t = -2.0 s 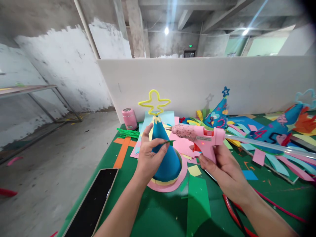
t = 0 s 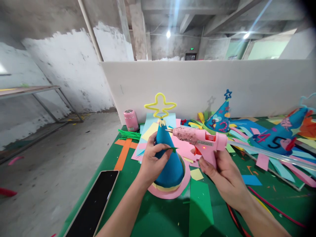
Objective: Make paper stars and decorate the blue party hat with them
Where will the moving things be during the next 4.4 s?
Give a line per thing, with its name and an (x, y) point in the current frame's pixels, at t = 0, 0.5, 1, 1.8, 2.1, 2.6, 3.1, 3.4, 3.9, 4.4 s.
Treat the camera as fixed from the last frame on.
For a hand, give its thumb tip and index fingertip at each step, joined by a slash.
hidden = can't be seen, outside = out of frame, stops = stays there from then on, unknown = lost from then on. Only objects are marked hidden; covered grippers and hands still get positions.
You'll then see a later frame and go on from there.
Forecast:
right hand: (201, 160)/(198, 143) (201, 159)/(199, 142) (199, 159)/(197, 141) (201, 160)/(197, 141) (201, 160)/(197, 141) (201, 159)/(196, 146) (199, 163)/(195, 145) (198, 161)/(195, 141) (197, 162)/(193, 147) (200, 164)/(195, 150)

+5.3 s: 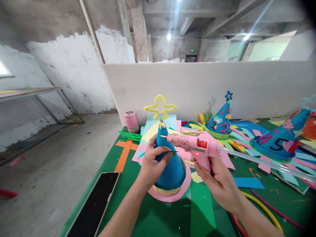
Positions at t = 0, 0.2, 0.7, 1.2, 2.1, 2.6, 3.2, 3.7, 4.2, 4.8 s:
pink hot glue gun: (197, 145) (198, 147) (202, 144) (206, 143) (270, 180) (265, 183) (264, 184) stops
small green paper star: (173, 151) (173, 151) (172, 152) (172, 153) (153, 171) (167, 181) (177, 179) (169, 166) (163, 139) (162, 134)
left hand: (169, 153)/(172, 152) (169, 153)/(172, 151) (168, 154)/(171, 153) (168, 154)/(171, 153) (152, 175)/(151, 174) (164, 186)/(166, 186) (178, 179)/(177, 183) (171, 169)/(171, 175) (158, 139)/(158, 143) (159, 135)/(159, 138)
right hand: (197, 167)/(193, 149) (198, 167)/(194, 151) (201, 163)/(197, 149) (208, 160)/(206, 157) (275, 190)/(276, 187) (274, 196)/(271, 191) (243, 185)/(241, 178) (174, 161)/(175, 169) (168, 138)/(169, 141) (167, 134)/(168, 136)

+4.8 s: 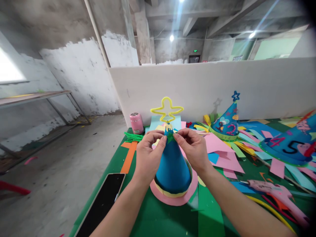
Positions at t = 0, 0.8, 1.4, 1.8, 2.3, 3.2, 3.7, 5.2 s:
left hand: (167, 137)/(167, 139) (167, 137)/(167, 138) (167, 137)/(168, 139) (167, 137)/(168, 138) (167, 137)/(167, 136) (170, 139)/(167, 131) (171, 138)/(169, 132) (172, 142)/(171, 133)
right hand: (175, 135)/(176, 138) (175, 134)/(173, 130) (177, 134)/(174, 130) (176, 136)/(173, 131) (175, 136)/(174, 127) (179, 135)/(176, 126) (173, 137)/(170, 130) (174, 137)/(173, 128)

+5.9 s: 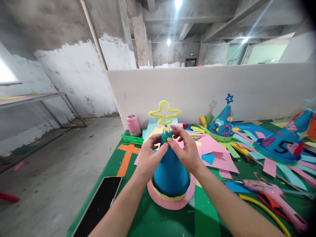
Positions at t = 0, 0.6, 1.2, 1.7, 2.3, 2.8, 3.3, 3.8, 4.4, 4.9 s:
blue party hat with pink brim and yellow star topper: (170, 169) (169, 174) (169, 175) (169, 175) (170, 176) (167, 167) stops
right hand: (170, 140)/(171, 126) (174, 141)/(172, 128) (178, 140)/(174, 128) (178, 147)/(176, 134) (166, 147)/(170, 127) (171, 148)/(174, 140) (169, 144)/(169, 135) (178, 144)/(178, 136) (171, 143)/(169, 133) (189, 137)/(185, 133)

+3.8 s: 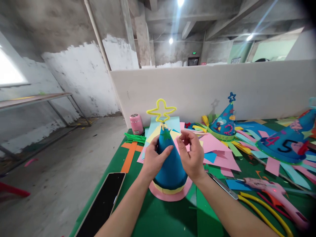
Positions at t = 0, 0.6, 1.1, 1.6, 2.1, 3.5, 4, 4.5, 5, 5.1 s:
pink hot glue gun: (273, 189) (273, 189) (273, 189) (273, 189) (273, 189) (279, 192) (287, 183) (284, 182) (282, 185) (282, 185)
left hand: (172, 146)/(166, 135) (172, 147)/(168, 136) (172, 147)/(166, 133) (171, 134)/(168, 129) unknown
right hand: (180, 141)/(180, 133) (173, 139)/(171, 130) (190, 134)/(186, 130) (199, 148)/(202, 137) (242, 172)/(245, 160) (286, 206)/(283, 193) (292, 195)/(291, 184) (260, 186)/(251, 174) (212, 159)/(212, 152) (208, 159)/(211, 151)

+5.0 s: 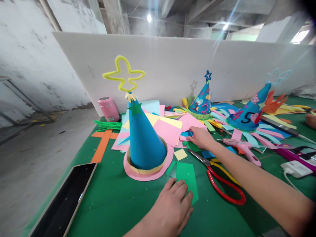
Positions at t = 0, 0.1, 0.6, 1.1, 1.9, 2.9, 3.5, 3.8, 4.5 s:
green paper offcut: (187, 178) (187, 178) (187, 178) (187, 178) (188, 181) (203, 165) (201, 168) (203, 171) (197, 183)
left hand: (193, 209)/(196, 196) (193, 210)/(196, 196) (193, 211)/(194, 196) (193, 210)/(196, 195) (192, 210)/(187, 207) (180, 191)/(182, 192) (181, 194)/(184, 182) (181, 198)/(184, 181) outside/(202, 204)
right hand: (189, 137)/(189, 131) (186, 138)/(188, 130) (192, 128)/(191, 127) (194, 127)/(194, 125) (186, 175)/(182, 162) (217, 152)/(207, 148) (196, 145)/(189, 143) (193, 147)/(187, 147) (182, 153)/(181, 154)

